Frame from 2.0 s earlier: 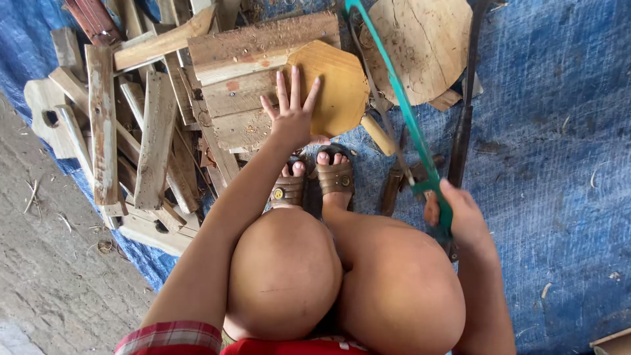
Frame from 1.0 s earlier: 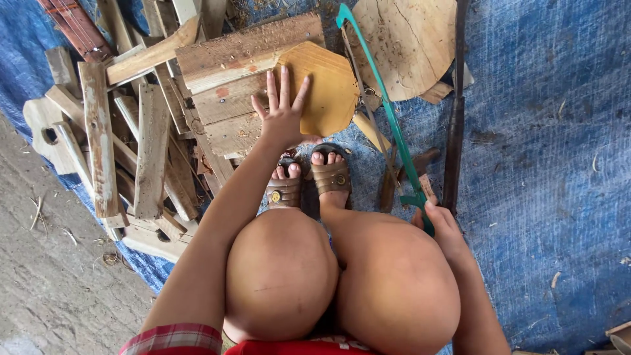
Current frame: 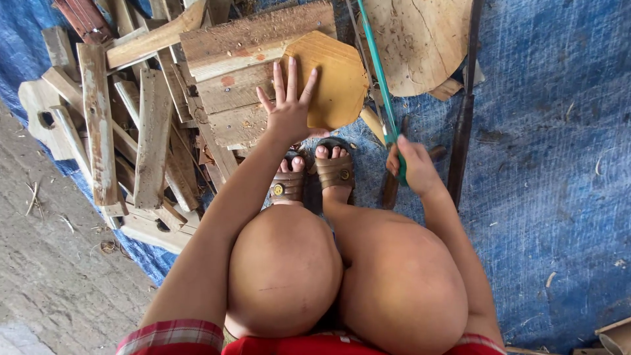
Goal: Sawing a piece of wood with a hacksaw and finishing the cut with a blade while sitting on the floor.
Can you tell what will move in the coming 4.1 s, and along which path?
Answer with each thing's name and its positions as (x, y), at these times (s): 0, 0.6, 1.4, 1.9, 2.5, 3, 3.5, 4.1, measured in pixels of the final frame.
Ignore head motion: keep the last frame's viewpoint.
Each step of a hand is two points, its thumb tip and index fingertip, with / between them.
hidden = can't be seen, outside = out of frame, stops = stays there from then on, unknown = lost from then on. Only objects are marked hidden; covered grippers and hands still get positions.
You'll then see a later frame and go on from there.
green hacksaw: (378, 67) (395, 90) (395, 62) (403, 121) (400, 81) (385, 42) (399, 115) (383, 48)
left hand: (332, 136)/(316, 68) (330, 136)/(318, 69) (335, 119)/(321, 68) (332, 122)/(320, 71) (329, 134)/(318, 74) (332, 127)/(318, 72) stops
right hand: (399, 135)/(396, 168) (423, 152)/(421, 189) (410, 137)/(399, 166) (427, 212)/(425, 219) (433, 133)/(426, 171) (407, 108)/(392, 140) (434, 199)/(426, 233) (402, 113)/(394, 149)

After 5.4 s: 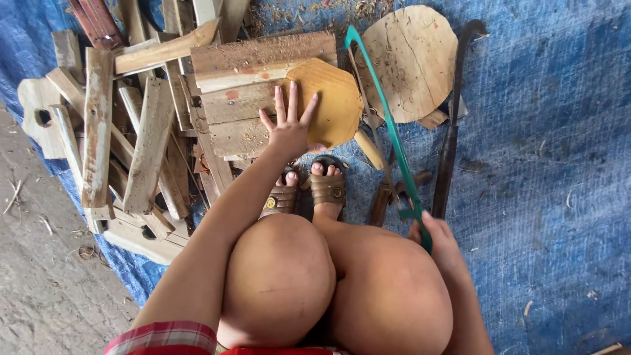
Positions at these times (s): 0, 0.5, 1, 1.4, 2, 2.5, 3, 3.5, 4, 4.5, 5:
green hacksaw: (393, 136) (380, 65) (393, 137) (380, 78) (389, 143) (374, 65) (386, 81) (378, 76) (389, 143) (374, 95) (383, 119)
yellow octagonal wooden board: (322, 104) (323, 102) (325, 104) (325, 102) (326, 104) (326, 104) (331, 114) (325, 102) stops
left hand: (327, 149)/(318, 94) (328, 147)/(317, 93) (327, 148)/(319, 94) (329, 148)/(318, 93) (330, 147)/(320, 92) (327, 150)/(321, 95) (327, 156)/(327, 104) (325, 144)/(317, 91) stops
right hand: (421, 209)/(413, 243) (398, 136)/(382, 160) (420, 212)/(410, 238) (400, 132)/(383, 154) (418, 224)/(405, 240) (396, 124)/(383, 149) (400, 145)/(381, 165) (394, 143)/(385, 165) (406, 230)/(401, 234) (390, 166)/(385, 189) (404, 187)/(399, 214)

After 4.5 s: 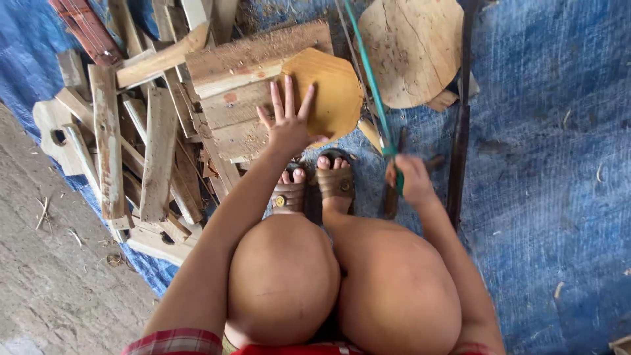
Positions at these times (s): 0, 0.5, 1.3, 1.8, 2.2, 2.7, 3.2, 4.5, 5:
green hacksaw: (373, 83) (384, 107) (396, 131) (376, 61) (391, 129) (377, 64) (400, 135) (387, 97) (390, 103)
right hand: (395, 156)/(392, 180) (410, 177)/(407, 206) (424, 207)/(417, 228) (402, 127)/(393, 155) (410, 207)/(406, 216) (405, 129)/(399, 157) (436, 215)/(431, 250) (400, 169)/(388, 192) (414, 172)/(405, 204)

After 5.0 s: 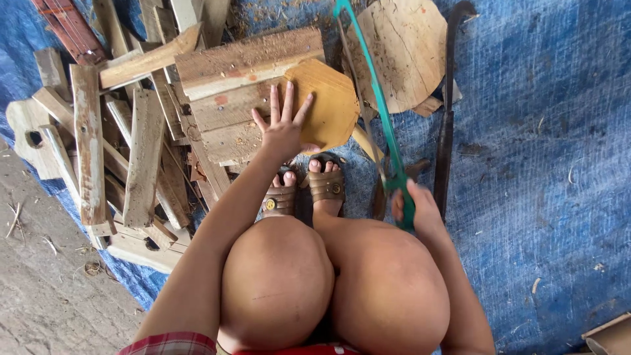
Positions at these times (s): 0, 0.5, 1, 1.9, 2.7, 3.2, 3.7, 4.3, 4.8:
green hacksaw: (383, 110) (382, 126) (370, 71) (377, 86) (393, 142) (363, 60) (381, 63) (407, 68) (363, 67)
left hand: (319, 149)/(311, 96) (323, 148)/(310, 95) (322, 149)/(310, 96) (322, 152)/(311, 96) (326, 148)/(308, 96) (323, 149)/(309, 94) (323, 150)/(309, 95) (320, 116)/(293, 87) (335, 121)/(317, 79)
right hand: (406, 177)/(398, 208) (398, 209)/(392, 212) (391, 127)/(382, 157) (405, 148)/(397, 178) (420, 207)/(416, 226) (389, 114)/(385, 147) (391, 137)/(375, 157) (409, 147)/(396, 163) (387, 138)/(378, 159)

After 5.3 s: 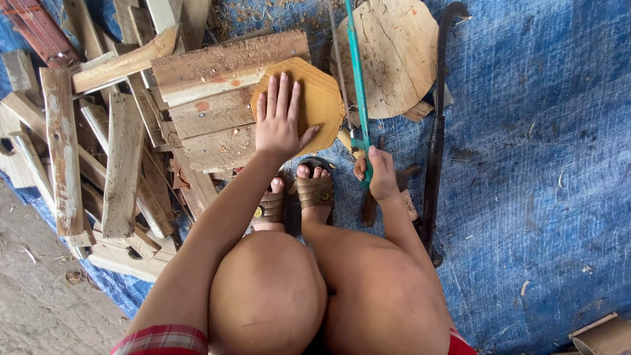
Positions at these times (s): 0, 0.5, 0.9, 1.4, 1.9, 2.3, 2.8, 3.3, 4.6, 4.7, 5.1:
green hacksaw: (357, 73) (365, 127) (349, 76) (371, 132) (343, 72) (359, 106) (363, 114) (341, 70) (367, 146) (371, 142) (352, 103)
right hand: (370, 147)/(362, 170) (385, 211)/(384, 223) (368, 135)/(361, 165) (401, 214)/(396, 229) (362, 126)/(357, 156) (387, 173)/(382, 202) (398, 180)/(396, 211) (371, 150)/(366, 177) (396, 227)/(388, 235) (401, 229)/(392, 238) (391, 169)/(388, 198)

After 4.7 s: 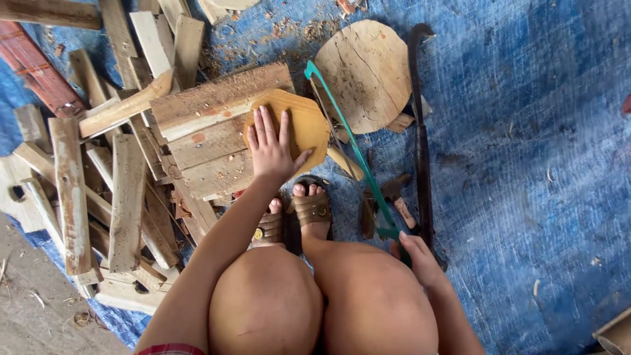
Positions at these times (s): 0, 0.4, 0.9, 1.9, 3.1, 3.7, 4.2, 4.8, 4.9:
green hacksaw: (359, 158) (336, 123) (328, 106) (351, 153) (342, 114) (340, 108) (331, 107) (343, 112) (339, 97)
left hand: (313, 153)/(284, 112) (314, 153)/(284, 113) (315, 153)/(285, 111) (315, 161)/(288, 113) stops
right hand: (396, 237)/(390, 247) (378, 179)/(379, 207) (360, 157)/(359, 186) (396, 218)/(375, 243) (367, 193)/(365, 214) (375, 183)/(374, 206) (357, 185)/(356, 198) (371, 176)/(376, 202) (365, 152)/(364, 170)

